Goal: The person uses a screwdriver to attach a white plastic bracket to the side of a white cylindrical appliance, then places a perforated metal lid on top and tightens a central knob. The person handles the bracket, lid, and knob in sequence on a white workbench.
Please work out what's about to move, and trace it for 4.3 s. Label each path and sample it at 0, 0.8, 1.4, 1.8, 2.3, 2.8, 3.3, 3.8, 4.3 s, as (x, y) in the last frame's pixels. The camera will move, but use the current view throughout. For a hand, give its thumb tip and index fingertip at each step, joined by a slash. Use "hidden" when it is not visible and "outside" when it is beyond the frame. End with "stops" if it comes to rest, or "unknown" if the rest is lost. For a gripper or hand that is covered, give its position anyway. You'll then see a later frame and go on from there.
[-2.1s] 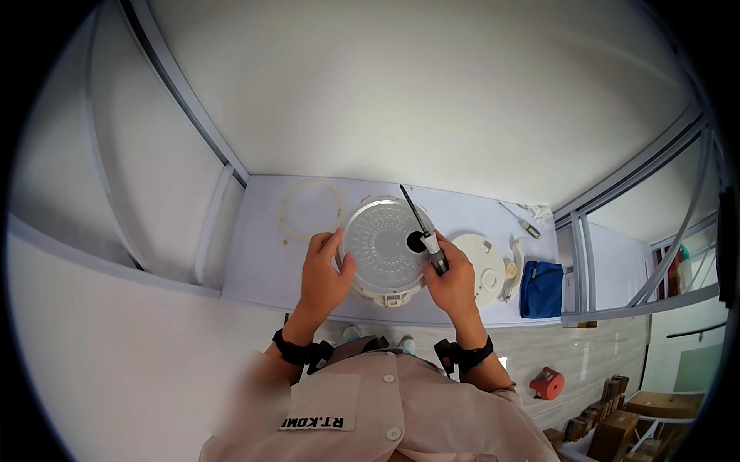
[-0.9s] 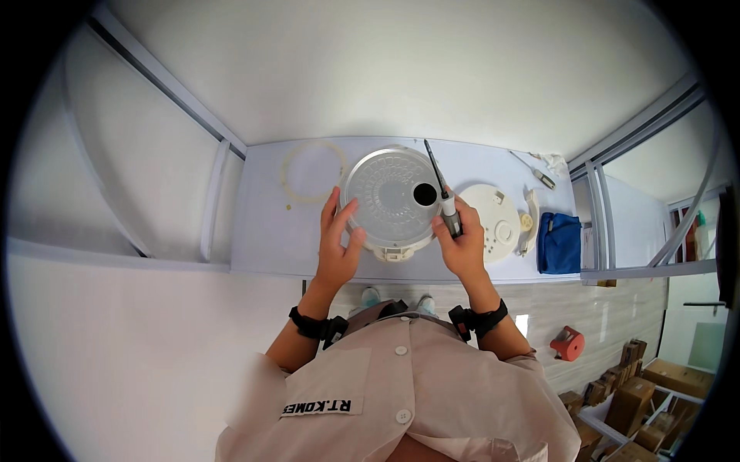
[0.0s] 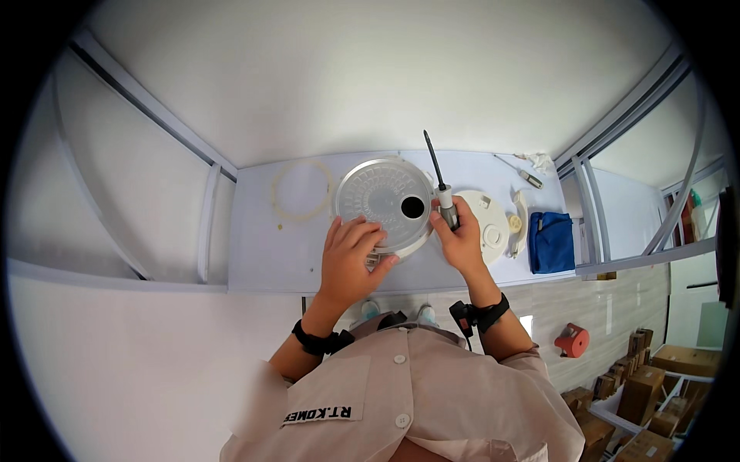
grey-handled screwdriver: (444, 193) (451, 208) (451, 214) (458, 222) (388, 283) (431, 234) (413, 234) (417, 233) (433, 241)
white cylindrical cooker with metal lid: (384, 208) (385, 215) (382, 225) (391, 224) (362, 221) (366, 222) (380, 215) stops
left hand: (390, 257)/(383, 238) (400, 267)/(382, 239) (407, 279)/(378, 237) (394, 276)/(381, 234) (392, 266)/(352, 220) (394, 270)/(364, 219) (398, 262)/(377, 218) (391, 263)/(387, 237) (401, 260)/(396, 239)
right hand: (431, 217)/(435, 205) (437, 227)/(441, 216) (438, 231)/(443, 218) (446, 240)/(452, 231) (403, 300)/(397, 281) (420, 252)/(425, 236) (410, 252)/(417, 233) (410, 251)/(419, 234) (423, 261)/(434, 240)

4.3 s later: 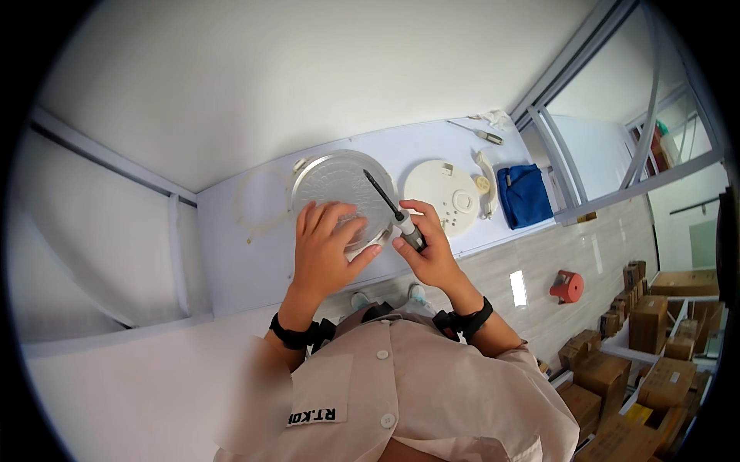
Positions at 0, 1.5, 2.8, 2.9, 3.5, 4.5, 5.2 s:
grey-handled screwdriver: (401, 219) (521, 200) (469, 237) (467, 238) (454, 243) (403, 226) (397, 223)
small metal screw: hidden hidden (411, 228) (408, 228) (370, 244) hidden hidden
left hand: (373, 246)/(362, 226) (446, 223)/(442, 223) (405, 228)/(408, 225) (402, 227)/(406, 225) (370, 246)/(368, 241) stops
right hand: (396, 242)/(401, 218) (520, 219)/(520, 209) (480, 252)/(475, 230) (478, 254)/(473, 232) (486, 251)/(496, 229) (401, 215)/(431, 177) (391, 210)/(419, 172)

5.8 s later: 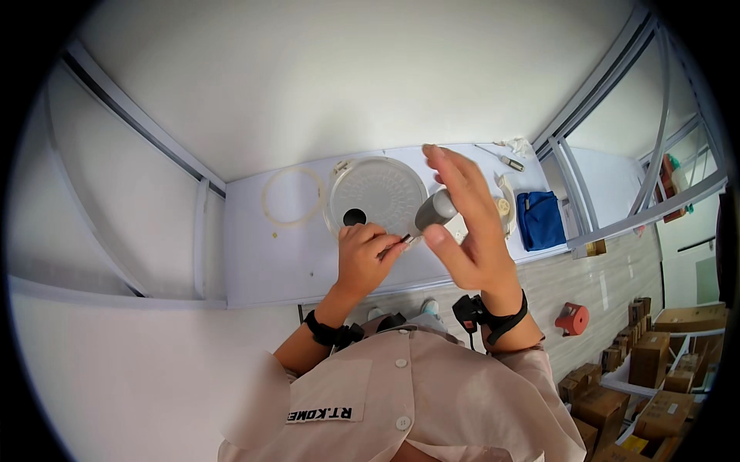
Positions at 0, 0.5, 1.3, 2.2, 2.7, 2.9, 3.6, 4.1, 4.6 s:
right hand: (410, 227)/(431, 158) (421, 223)/(423, 169) (418, 226)/(422, 183) (422, 228)/(422, 191) (415, 227)/(423, 183) (407, 248)/(416, 187) (420, 227)/(427, 186) (408, 235)/(417, 192) (412, 226)/(420, 191)

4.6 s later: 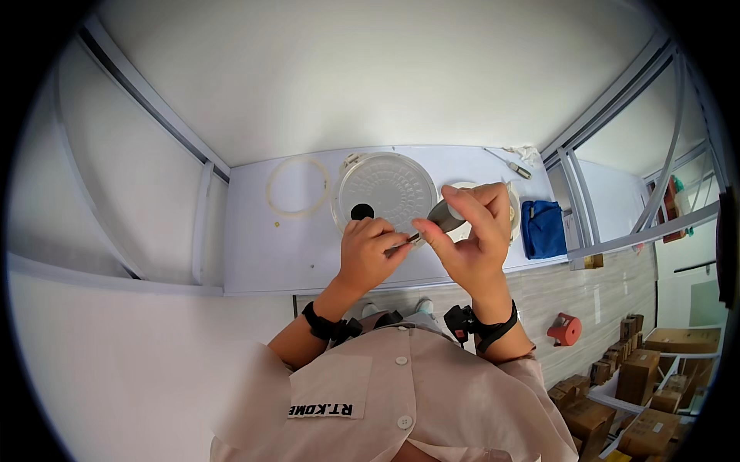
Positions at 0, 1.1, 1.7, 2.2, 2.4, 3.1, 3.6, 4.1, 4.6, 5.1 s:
grey-handled screwdriver: (437, 219) (431, 217) (432, 219) (442, 214) (471, 207) (402, 249) (428, 248) (450, 243) (513, 249) (549, 239)
left hand: (407, 246)/(404, 241) (408, 244)/(404, 242) (409, 245)/(405, 241) (405, 254)/(403, 234) (398, 251)/(394, 229) (360, 243)/(348, 223) (390, 257)/(369, 250) (409, 259)/(394, 251) (473, 272)/(476, 261) (465, 245)/(460, 240)
right hand: (424, 226)/(436, 191) (420, 227)/(428, 193) (415, 222)/(436, 188) (423, 219)/(444, 174) (440, 216)/(448, 185) (390, 254)/(396, 238) (417, 254)/(419, 235) (432, 244)/(436, 228) (506, 247)/(504, 232) (546, 235)/(544, 224)

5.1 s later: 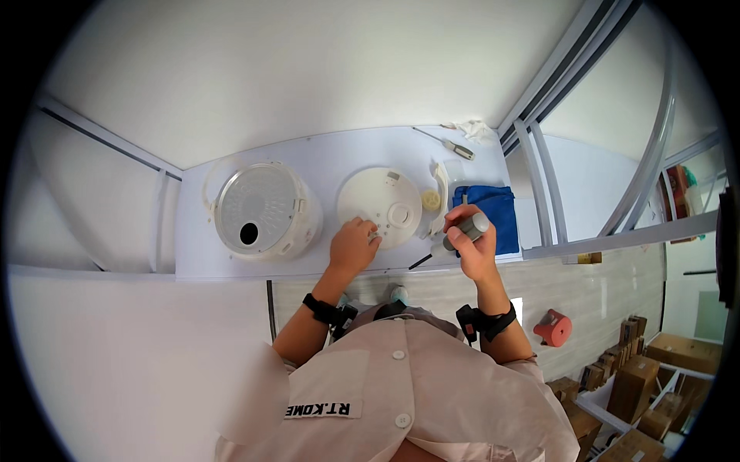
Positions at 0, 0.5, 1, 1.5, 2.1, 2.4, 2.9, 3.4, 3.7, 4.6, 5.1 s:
grey-handled screwdriver: (454, 238) (449, 218) (450, 203) (430, 207) (388, 219) (366, 233) (304, 237) (265, 229) (259, 228) (236, 234) (209, 256)
small metal screw: hidden (382, 224) (370, 211) (352, 214) (311, 222) (302, 229) hidden hidden hidden hidden hidden
left hand: (378, 238)/(373, 232) (374, 220)/(376, 221) (360, 214)/(361, 211) (343, 217)/(346, 215) (303, 228)/(304, 222) (293, 230)/(295, 225) (284, 250)/(274, 239) (279, 268)/(266, 249) (278, 269)/(267, 249) (275, 256)/(267, 245) (272, 251)/(268, 247)
right hand: (447, 232)/(448, 218) (454, 218)/(455, 202) (476, 202)/(468, 182) (448, 213)/(457, 168) (416, 233)/(435, 192) (393, 249)/(406, 215) (324, 251)/(331, 206) (267, 236)/(278, 189) (259, 233)/(270, 185) (227, 240)/(234, 190) (214, 257)/(190, 224)

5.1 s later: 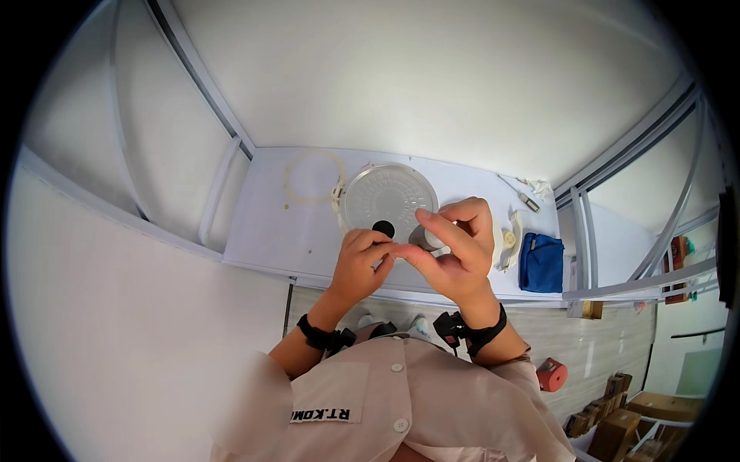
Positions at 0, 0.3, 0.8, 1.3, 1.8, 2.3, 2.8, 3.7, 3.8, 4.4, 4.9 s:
right hand: (412, 242)/(422, 199) (407, 246)/(422, 194) (420, 244)/(429, 201) (408, 246)/(420, 200) (399, 259)/(407, 213) (397, 258)/(408, 211) (402, 247)/(415, 213) (414, 236)/(429, 203) (413, 238)/(427, 205) (403, 243)/(419, 214) (402, 233)/(420, 194)

